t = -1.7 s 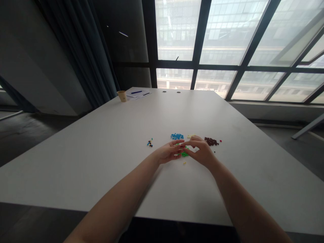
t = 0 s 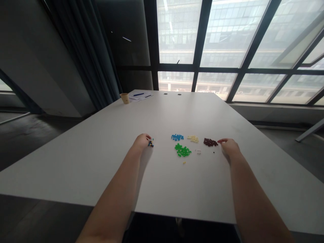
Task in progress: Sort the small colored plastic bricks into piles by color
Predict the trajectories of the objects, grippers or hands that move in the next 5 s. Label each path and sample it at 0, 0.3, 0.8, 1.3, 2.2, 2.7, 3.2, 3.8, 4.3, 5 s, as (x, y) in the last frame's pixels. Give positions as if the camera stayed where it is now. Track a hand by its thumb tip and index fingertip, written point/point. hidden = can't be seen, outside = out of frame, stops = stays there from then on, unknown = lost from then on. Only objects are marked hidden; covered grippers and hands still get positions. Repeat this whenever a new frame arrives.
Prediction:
small blue brick: hidden hidden hidden (165, 138) (179, 144) (184, 135) (182, 135) hidden hidden hidden
small brown brick: hidden hidden hidden hidden hidden hidden hidden (155, 136) (183, 145) (183, 145)
left hand: (148, 142)/(151, 140) (152, 140)/(153, 139) (152, 139)/(153, 140) (166, 136)/(165, 135) (180, 144)/(181, 143) unknown
right hand: (222, 145)/(218, 143) (221, 144)/(217, 142) (218, 142)/(217, 141) (215, 137)/(215, 137) (180, 145)/(178, 144) (185, 135)/(184, 135) (184, 134)/(182, 135) (192, 136)/(188, 134) (191, 143)/(187, 140) (186, 146)/(184, 145)

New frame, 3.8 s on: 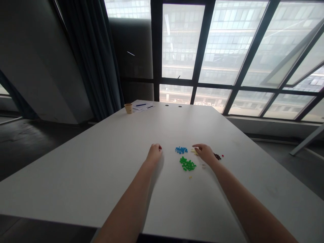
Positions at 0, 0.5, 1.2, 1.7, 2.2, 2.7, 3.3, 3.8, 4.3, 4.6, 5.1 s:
small brown brick: (160, 148) (190, 159) (191, 159) (214, 152) (218, 158) hidden hidden hidden hidden hidden hidden
small blue brick: hidden hidden hidden hidden hidden hidden hidden (186, 154) (189, 158) (191, 161) (184, 144)
left hand: (160, 152)/(163, 151) (191, 159)/(188, 157) (189, 159)/(186, 156) (181, 153)/(180, 151) (165, 141)/(165, 140) (152, 156)/(155, 155) (156, 154)/(157, 156) (185, 155)/(188, 155) (190, 161)/(189, 158) (190, 161)/(189, 160) unknown
right hand: (196, 149)/(193, 148) (197, 157)/(193, 154) (193, 160)/(191, 159) (215, 153)/(213, 153) (219, 158)/(218, 158) (218, 154)/(216, 156) (215, 154)/(214, 155) (202, 155)/(199, 154) (194, 161)/(193, 159) (193, 161)/(192, 162) (187, 144)/(185, 145)

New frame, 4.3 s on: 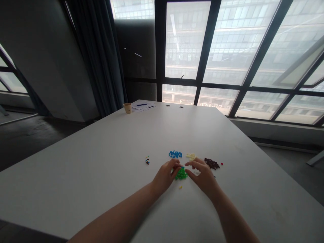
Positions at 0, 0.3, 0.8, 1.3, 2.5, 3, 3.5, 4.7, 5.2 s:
small blue brick: (181, 166) (183, 169) (179, 148) hidden hidden hidden hidden hidden hidden
small white brick: hidden hidden hidden hidden (167, 159) (173, 169) (174, 175) (191, 176) hidden
small yellow brick: (148, 156) (148, 156) (148, 156) (148, 156) (148, 156) (148, 156) (148, 156) (147, 155) (159, 155)
right hand: (187, 169)/(185, 167) (185, 169)/(184, 170) (182, 148)/(180, 149) (181, 148)/(179, 149) (190, 162)/(188, 162) (187, 165)/(185, 166) (177, 178)/(173, 176) (195, 177)/(192, 180) (190, 172)/(189, 177)

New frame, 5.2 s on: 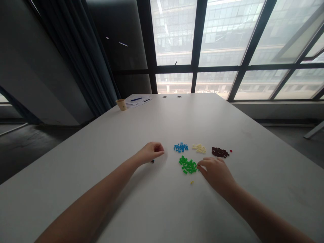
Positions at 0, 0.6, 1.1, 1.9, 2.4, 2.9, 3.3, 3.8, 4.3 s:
small yellow brick: (164, 152) (183, 169) (183, 173) (195, 180) (191, 183) stops
small brown brick: hidden hidden hidden hidden hidden (153, 155) (168, 164) (182, 174) (210, 145)
left hand: (163, 154)/(163, 154) (182, 170)/(183, 169) (184, 174)/(184, 175) (149, 158)/(153, 157) (147, 161)/(154, 160) (151, 159)/(153, 159) (165, 166)/(168, 166) (180, 176)/(182, 173) (169, 161)/(173, 157)
right hand: (200, 166)/(199, 170) (194, 166)/(191, 168) (188, 175)/(184, 174) (199, 179)/(195, 182) (195, 182)/(192, 186) (196, 179)/(192, 183) (189, 172)/(187, 172) (185, 176)/(183, 172) (212, 149)/(211, 148)

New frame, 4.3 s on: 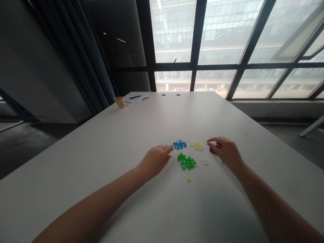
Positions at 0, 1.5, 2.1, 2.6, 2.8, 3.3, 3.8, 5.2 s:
small blue brick: hidden (176, 159) (182, 166) (188, 154) (185, 148) hidden hidden hidden
left hand: (168, 158)/(172, 154) (176, 160)/(178, 159) (182, 168)/(182, 168) (153, 159)/(159, 157) (152, 160)/(157, 159) (154, 159)/(157, 159) (152, 159)/(154, 162) (181, 166)/(179, 162)
right hand: (209, 146)/(209, 145) (185, 168)/(183, 166) (184, 168)/(183, 168) (189, 154)/(188, 155) (187, 148)/(185, 149) (189, 147)/(189, 148) (208, 150)/(208, 152) (189, 164)/(185, 163)

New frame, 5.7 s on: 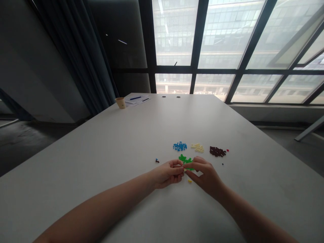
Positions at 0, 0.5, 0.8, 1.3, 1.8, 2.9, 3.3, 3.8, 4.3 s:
small cream brick: (184, 169) (185, 169) (184, 169) (184, 167) (200, 152) hidden hidden hidden hidden
left hand: (185, 169)/(184, 166) (185, 169)/(184, 166) (185, 168)/(182, 162) (185, 168)/(181, 162) (155, 159)/(157, 154) (155, 159)/(158, 159) (154, 161)/(157, 161) (154, 161)/(157, 162) (149, 158)/(153, 160)
right hand: (186, 170)/(183, 170) (186, 170)/(183, 172) (187, 168)/(180, 162) (185, 169)/(182, 167) (202, 153)/(200, 154) (200, 154)/(196, 154) (198, 155)/(195, 155) stops

